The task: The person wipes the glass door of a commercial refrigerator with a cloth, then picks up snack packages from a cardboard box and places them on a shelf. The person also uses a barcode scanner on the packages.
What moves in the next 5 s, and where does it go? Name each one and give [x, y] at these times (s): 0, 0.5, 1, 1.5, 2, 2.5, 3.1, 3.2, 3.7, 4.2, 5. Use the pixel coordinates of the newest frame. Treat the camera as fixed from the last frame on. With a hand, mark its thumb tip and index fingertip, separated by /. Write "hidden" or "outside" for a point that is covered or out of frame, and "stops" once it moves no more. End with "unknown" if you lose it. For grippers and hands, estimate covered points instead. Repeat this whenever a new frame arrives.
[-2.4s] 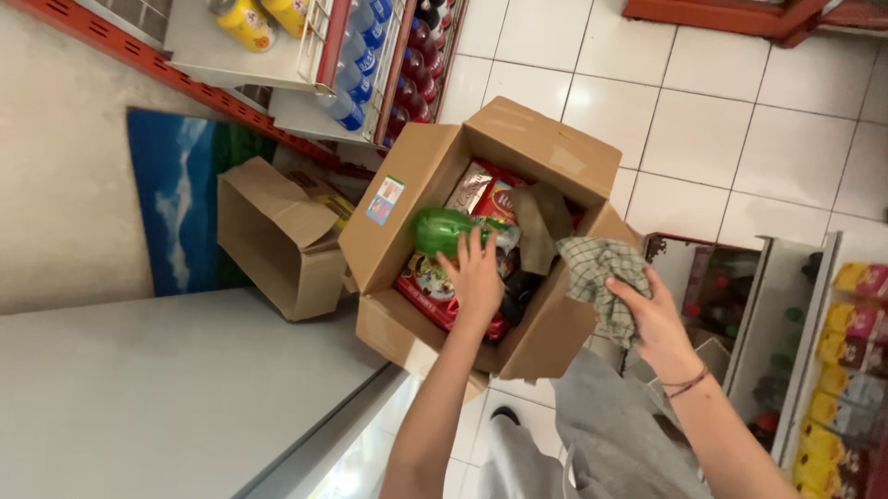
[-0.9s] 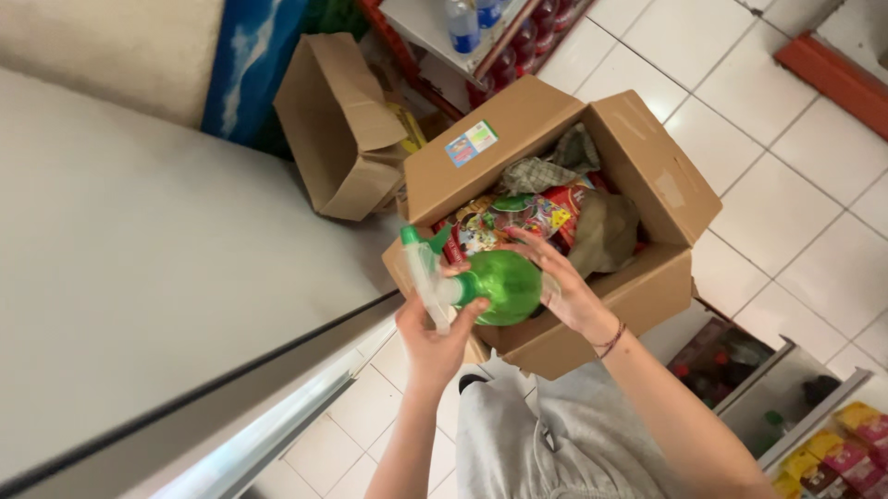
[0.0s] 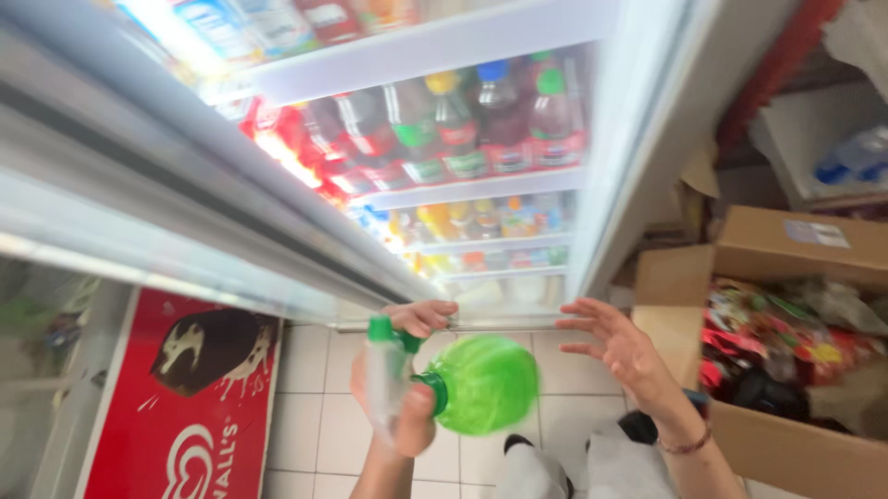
green spray bottle: [465, 384] outside outside outside outside outside [112, 335] [108, 340] [93, 366] [183, 379] [226, 357]
left hand: [431, 390]/[431, 331] outside/[180, 476] unknown
right hand: [611, 361]/[574, 297] [406, 486]/[395, 393] outside outside outside outside [152, 370]/[170, 313] [141, 375]/[170, 319] [123, 415]/[149, 342] [192, 424]/[223, 359] [259, 406]/[264, 344]

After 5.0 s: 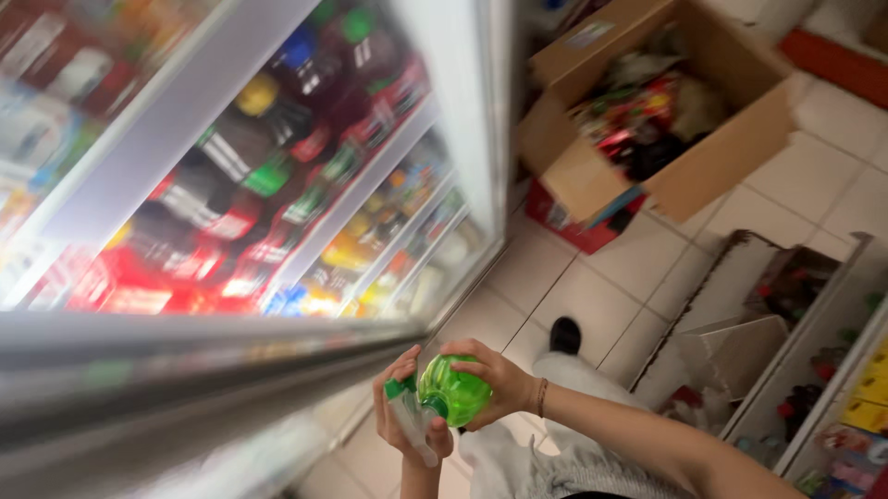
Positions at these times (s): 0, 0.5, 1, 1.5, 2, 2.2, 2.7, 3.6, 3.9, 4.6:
green spray bottle: [444, 394] [675, 190] [659, 137] [642, 113] [639, 98] [643, 112] [666, 70] [666, 70] hidden hidden
olive-brown cloth: [698, 104] [698, 104] [698, 104] [698, 104] [689, 108] [692, 115] [742, 100] [620, 219] [515, 343] [370, 406]
left hand: [435, 414]/[409, 362] [683, 199]/[665, 185] [664, 116]/[646, 115] [646, 99]/[631, 98] [623, 124]/[627, 109] [613, 137]/[639, 122] [678, 97]/[687, 108] [611, 241]/[594, 216] [525, 373]/[505, 359] [334, 467]/[324, 443]
right hand: [467, 427]/[451, 366] [655, 233]/[724, 174] [661, 183]/[686, 164] [640, 166]/[651, 176] [676, 129]/[703, 118] [705, 131]/[737, 114] [780, 123]/[791, 104] [685, 198]/[671, 134] [541, 356]/[499, 315] [426, 316]/[368, 321]

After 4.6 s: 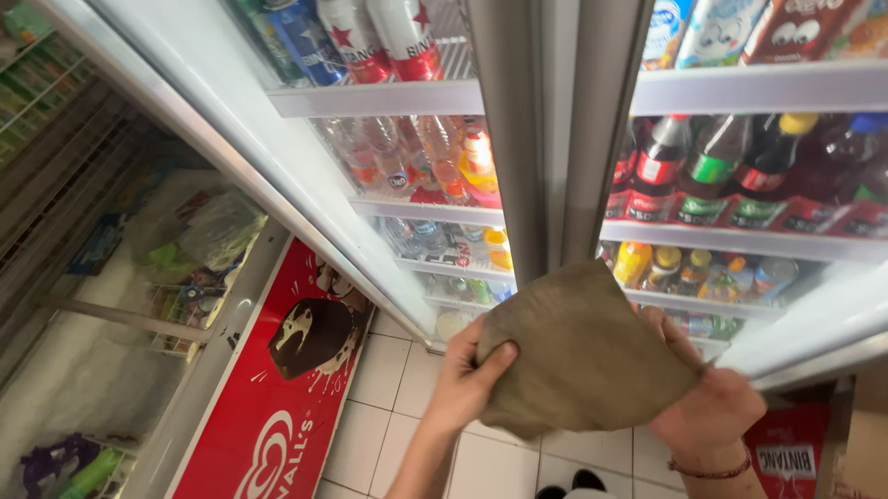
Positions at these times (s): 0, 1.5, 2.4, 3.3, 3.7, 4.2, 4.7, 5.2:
olive-brown cloth: [583, 353] [438, 126] outside outside [331, 101] outside [418, 174] outside
left hand: [516, 348]/[521, 329] [375, 125]/[368, 108] outside outside [311, 129]/[294, 94] [348, 10]/outside [406, 185]/[403, 159] [388, 15]/outside
right hand: [714, 368]/[652, 313] [482, 142]/[494, 103] outside outside [329, 136]/[333, 102] [376, 24]/outside [412, 199]/[422, 190] [431, 50]/[466, 16]

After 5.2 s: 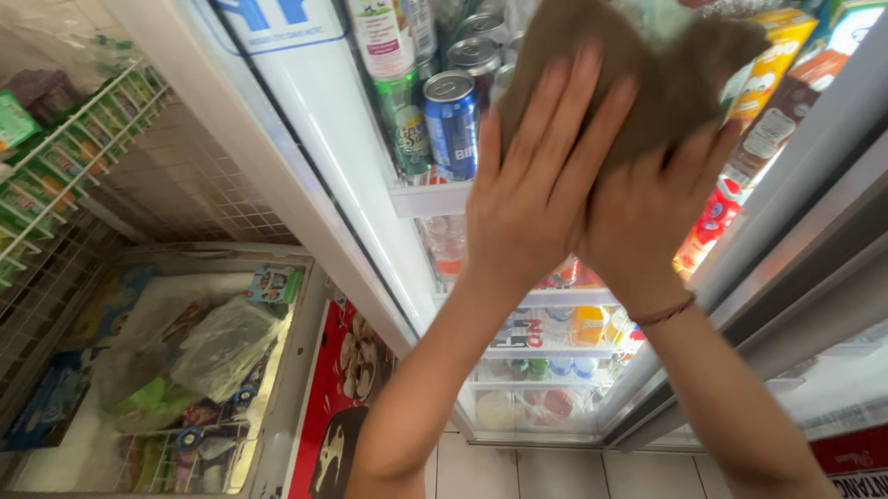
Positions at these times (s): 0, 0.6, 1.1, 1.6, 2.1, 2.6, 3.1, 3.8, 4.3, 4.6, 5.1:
olive-brown cloth: [624, 90] [632, 179] [627, 287] [715, 158] [625, 340] [632, 211] [558, 281] [461, 298] [581, 152] [434, 201] [508, 236]
left hand: [576, 164]/[599, 104] [624, 223]/[634, 171] [615, 311]/[646, 281] [713, 200]/[744, 151] [623, 354]/[658, 340] [590, 247]/[629, 225] [545, 292]/[573, 281] [482, 316]/[475, 286] [584, 198]/[607, 162] [442, 219]/[435, 179] [518, 255]/[533, 239]
right hand: [582, 177]/[624, 131] [605, 231]/[646, 181] [586, 313]/[615, 275] [655, 215]/[713, 173] [598, 376]/[617, 348] [553, 257]/[588, 229] [528, 341]/[544, 308] [563, 338]/[563, 316] [621, 328]/[630, 307] [666, 325]/[671, 308] [673, 324]/[675, 308]

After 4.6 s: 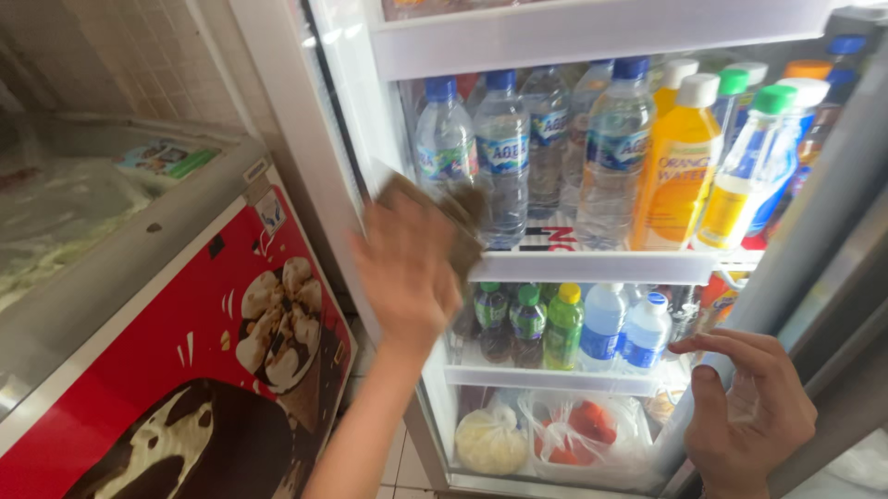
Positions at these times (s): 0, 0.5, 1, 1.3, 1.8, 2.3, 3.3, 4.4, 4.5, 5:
olive-brown cloth: [430, 229] [512, 269] [622, 319] [543, 79] [585, 338] [558, 371] [480, 269] [537, 371] [517, 387] [597, 345]
left hand: [438, 251]/[433, 203] [524, 290]/[541, 271] [634, 355]/[674, 337] [539, 149]/[584, 101] [585, 356]/[624, 337] [582, 389]/[613, 373] [476, 295]/[497, 283] [545, 391]/[569, 376] [528, 413]/[548, 398] [605, 362]/[626, 346]
right hand: [703, 359]/[708, 339] [708, 360]/[709, 340] [710, 361]/[708, 341] [693, 364]/[692, 344] [685, 362]/[683, 344] [654, 371]/[648, 351] [610, 388]/[605, 373] [640, 384]/[635, 373] [644, 385]/[639, 373] [663, 397]/[656, 387]

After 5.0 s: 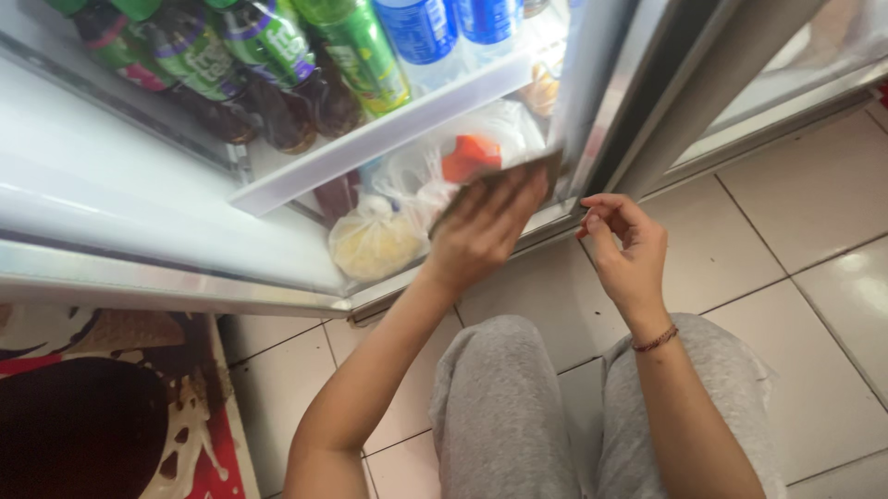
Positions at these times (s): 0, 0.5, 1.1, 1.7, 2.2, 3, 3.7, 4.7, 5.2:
olive-brown cloth: [499, 194] [458, 44] [511, 287] outside outside outside outside outside outside
left hand: [516, 209]/[533, 180] [472, 115]/[503, 59] [523, 305]/[535, 285] outside/[700, 470] outside outside outside outside outside
right hand: [592, 215]/[583, 206] [612, 214]/[603, 203] [586, 257]/[575, 248] [764, 475]/[705, 441] outside outside outside outside outside

